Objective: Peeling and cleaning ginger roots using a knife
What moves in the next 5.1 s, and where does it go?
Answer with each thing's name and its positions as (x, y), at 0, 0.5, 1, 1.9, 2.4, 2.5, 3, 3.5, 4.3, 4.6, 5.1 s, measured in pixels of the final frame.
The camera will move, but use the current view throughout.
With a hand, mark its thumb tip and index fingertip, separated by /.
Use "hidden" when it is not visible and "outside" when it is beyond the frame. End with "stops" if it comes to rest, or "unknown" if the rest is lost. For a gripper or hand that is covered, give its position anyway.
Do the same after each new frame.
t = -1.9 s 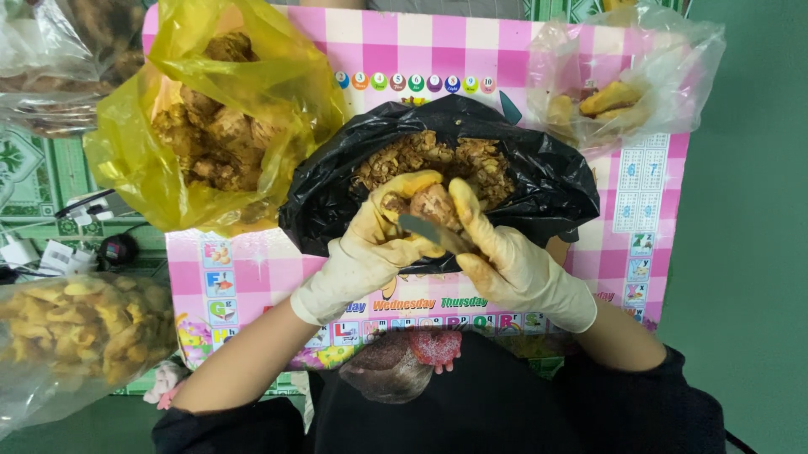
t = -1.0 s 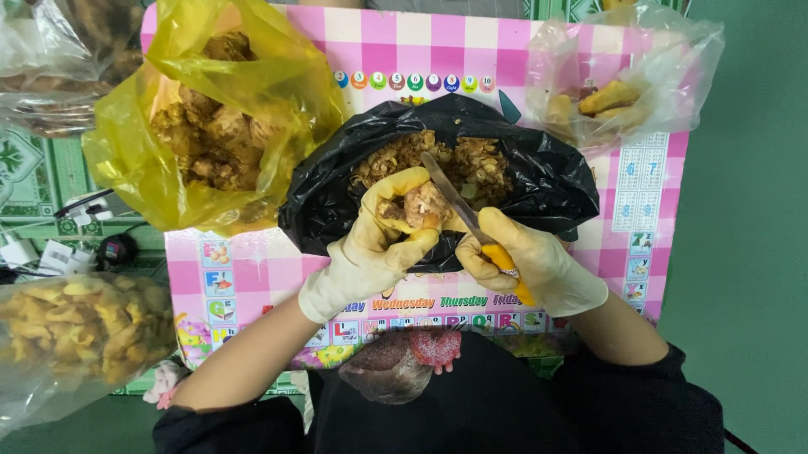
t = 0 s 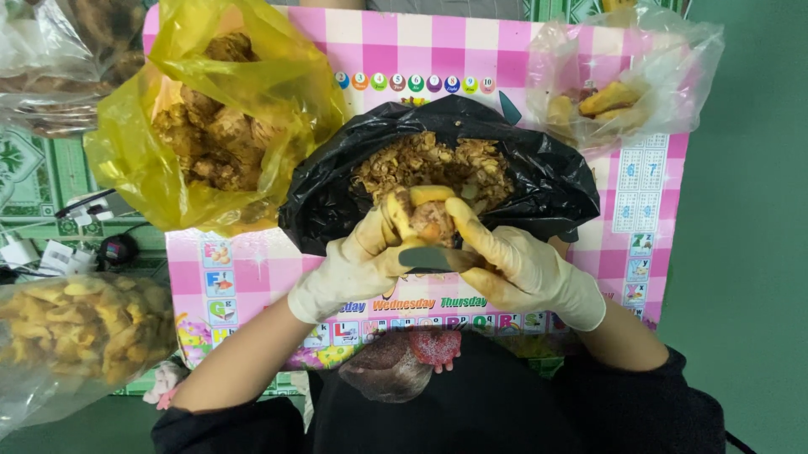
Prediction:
partly peeled ginger root: (424, 221) (420, 232) (416, 228) (397, 203) (399, 206) (399, 206) (409, 223) (413, 228) (403, 219) (394, 209) (393, 206)
knife with yellow handle: (470, 262) (463, 274) (457, 265) (467, 222) (463, 226) (463, 226) (461, 270) (452, 268) (442, 252) (459, 222) (451, 223)
left hand: (430, 255)/(436, 201) (409, 244)/(409, 248) (408, 246)/(407, 220) (362, 226)/(373, 193) (370, 221)/(386, 197) (381, 219)/(400, 204) (383, 234)/(390, 211) (403, 240)/(401, 218) (380, 227)/(398, 237) (362, 213)/(374, 186) (358, 213)/(368, 193)
right hand: (472, 279)/(458, 206) (473, 288)/(451, 223) (457, 278)/(433, 222) (464, 236)/(448, 180) (465, 246)/(441, 199) (472, 230)/(446, 203) (458, 285)/(441, 220) (453, 284)/(435, 235) (448, 255)/(429, 227) (458, 234)/(446, 182) (445, 233)/(438, 193)

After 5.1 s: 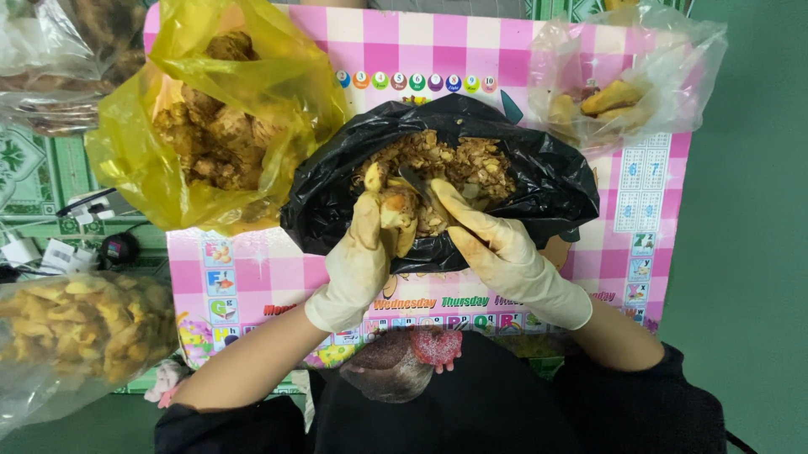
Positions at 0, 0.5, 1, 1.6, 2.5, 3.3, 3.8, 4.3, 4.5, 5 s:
partly peeled ginger root: (394, 206) (396, 206) (408, 206) (414, 209) (413, 215) (411, 217) (414, 218) (417, 216) (418, 216) (415, 223)
knife with yellow handle: (452, 223) (453, 235) (459, 227) (458, 235) (454, 227) (455, 231) (457, 223) (469, 219) (474, 222) (458, 237)
left hand: (359, 212)/(369, 193) (367, 207)/(391, 197) (425, 227)/(410, 168) (427, 230)/(418, 171) (431, 235)/(424, 180) (432, 230)/(426, 178) (435, 237)/(428, 184) (435, 232)/(424, 181) (433, 231)/(427, 180) (433, 236)/(429, 190)
right hand: (446, 233)/(439, 193) (447, 250)/(439, 192) (465, 249)/(451, 201) (455, 250)/(448, 188) (452, 241)/(442, 193) (453, 243)/(442, 191) (454, 238)/(442, 191) (469, 227)/(457, 176) (476, 235)/(457, 178) (460, 254)/(445, 202)

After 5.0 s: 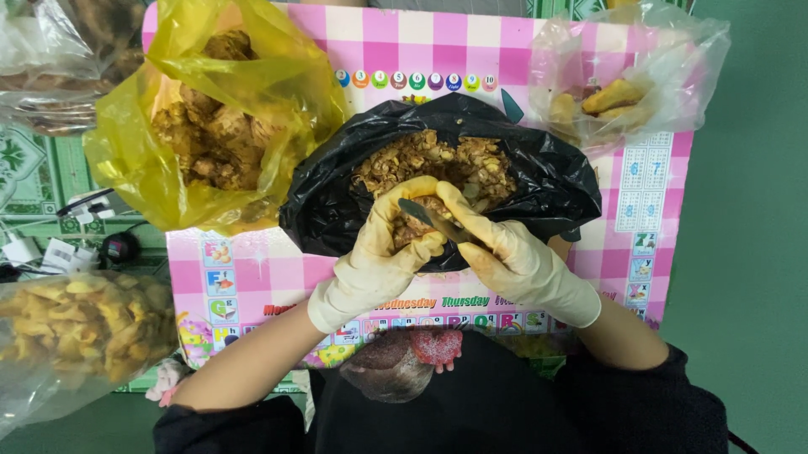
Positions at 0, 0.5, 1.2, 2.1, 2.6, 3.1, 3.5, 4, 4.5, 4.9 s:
partly peeled ginger root: (417, 223) (423, 228) (415, 222) (412, 223) (416, 227) (416, 231) (415, 235) (417, 238) (416, 238) (420, 246)
knife with yellow handle: (461, 237) (456, 251) (449, 242) (470, 220) (462, 259) (459, 258) (457, 263) (456, 266) (453, 267) (454, 273)
left hand: (435, 237)/(431, 190) (465, 264)/(448, 207) (447, 257)/(434, 209) (454, 257)/(423, 196) (457, 272)/(437, 206) (452, 270)/(429, 210) (447, 267)/(424, 205) (452, 277)/(431, 222) (450, 275)/(429, 217) (445, 280)/(434, 217)
right hand: (462, 255)/(448, 202) (473, 267)/(444, 221) (452, 250)/(441, 201) (469, 231)/(452, 182) (474, 274)/(442, 219) (472, 273)/(438, 220) (479, 277)/(450, 230) (476, 275)/(438, 223) (477, 272)/(439, 228) (476, 278)/(436, 234)

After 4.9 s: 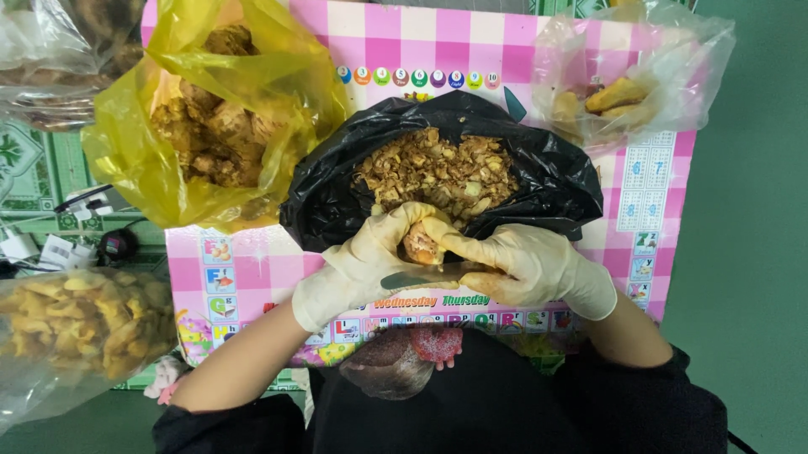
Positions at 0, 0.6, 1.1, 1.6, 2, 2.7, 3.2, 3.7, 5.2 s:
partly peeled ginger root: (423, 243) (420, 232) (416, 226) (413, 222) (416, 221) (421, 242) (410, 221) (434, 256) (409, 229)
knife with yellow handle: (457, 271) (461, 252) (467, 236) (470, 223) (475, 215) (473, 209) (487, 214) (484, 237) (492, 217)
left hand: (448, 279)/(437, 214) (452, 267)/(438, 215) (449, 255)/(433, 206) (449, 253)/(427, 197) (444, 244)/(434, 193) (444, 283)/(438, 192) (435, 259)/(426, 164) (442, 270)/(466, 200) (433, 272)/(433, 200)
right hand: (480, 276)/(440, 231) (467, 257)/(444, 212) (474, 243)/(453, 211) (479, 231)/(466, 214) (476, 231)/(476, 218) (480, 224)/(476, 222) (472, 225)/(478, 211) (486, 264)/(462, 217) (495, 226)/(470, 211)

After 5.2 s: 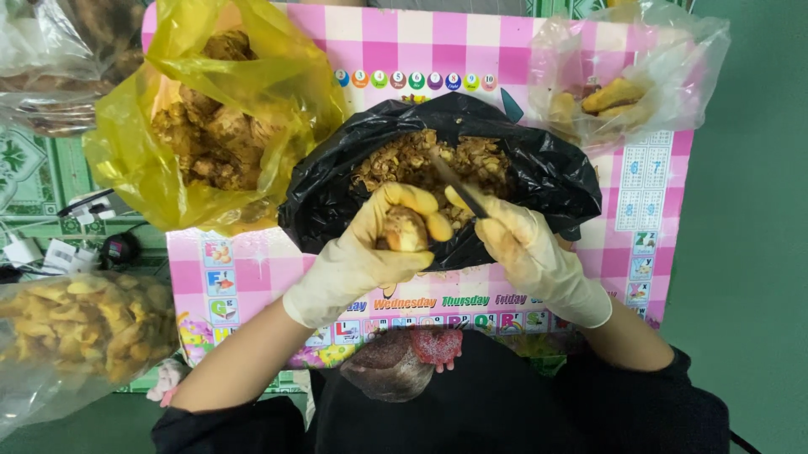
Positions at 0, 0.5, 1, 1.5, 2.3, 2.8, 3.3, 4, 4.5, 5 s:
partly peeled ginger root: (403, 231) (418, 234) (417, 246) (416, 248) (416, 245) (412, 240) (405, 232) (403, 231) (404, 231) (416, 246)
knife with yellow handle: (485, 218) (472, 256) (457, 269) (455, 274) (445, 266) (442, 262) (470, 227) (466, 214) (465, 222) (445, 267)
left hand: (427, 273)/(426, 202) (433, 274)/(434, 190) (443, 279)/(445, 215) (441, 286)/(442, 219) (439, 261)/(439, 215) (426, 263)/(436, 223) (416, 263)/(424, 206) (433, 250)/(426, 200) (426, 241)/(427, 196) (432, 249)/(440, 231)
right hand: (488, 227)/(463, 212) (472, 272)/(446, 220) (465, 283)/(436, 233) (464, 287)/(439, 242) (450, 273)/(431, 244) (443, 265)/(430, 234) (479, 234)/(454, 225) (467, 228)/(454, 190) (458, 244)/(452, 186) (453, 278)/(434, 236)

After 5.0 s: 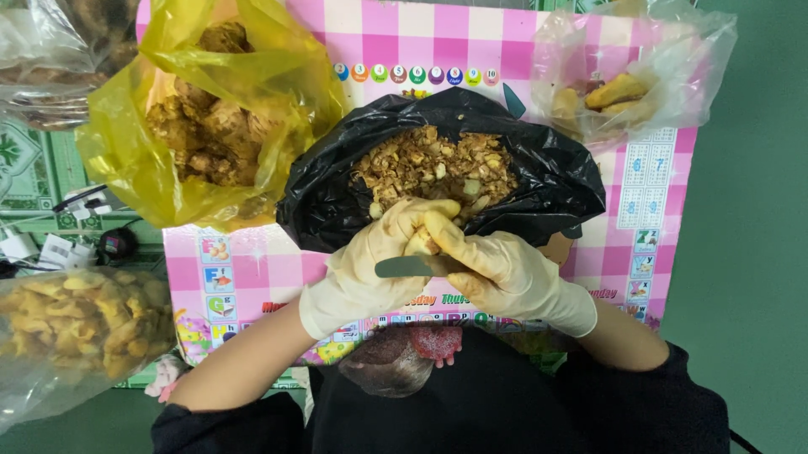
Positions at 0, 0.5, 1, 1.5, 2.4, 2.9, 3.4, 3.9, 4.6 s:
knife with yellow handle: (451, 266) (448, 266) (442, 251) (470, 216) (450, 258) (455, 261) (445, 259) (443, 252) (467, 208)
left hand: (438, 249)/(446, 230) (439, 260)/(458, 247) (430, 257)/(446, 239) (440, 247)/(434, 205) (431, 252)/(441, 211) (429, 258)/(449, 238) (433, 255)/(443, 232) (415, 261)/(433, 239) (434, 247)/(449, 208)
right hand: (458, 278)/(440, 235) (451, 279)/(434, 225) (445, 256)/(430, 221) (466, 234)/(450, 179) (461, 268)/(442, 231) (461, 273)/(441, 238) (445, 266)/(437, 233) (446, 259)/(428, 234) (464, 218)/(452, 179)

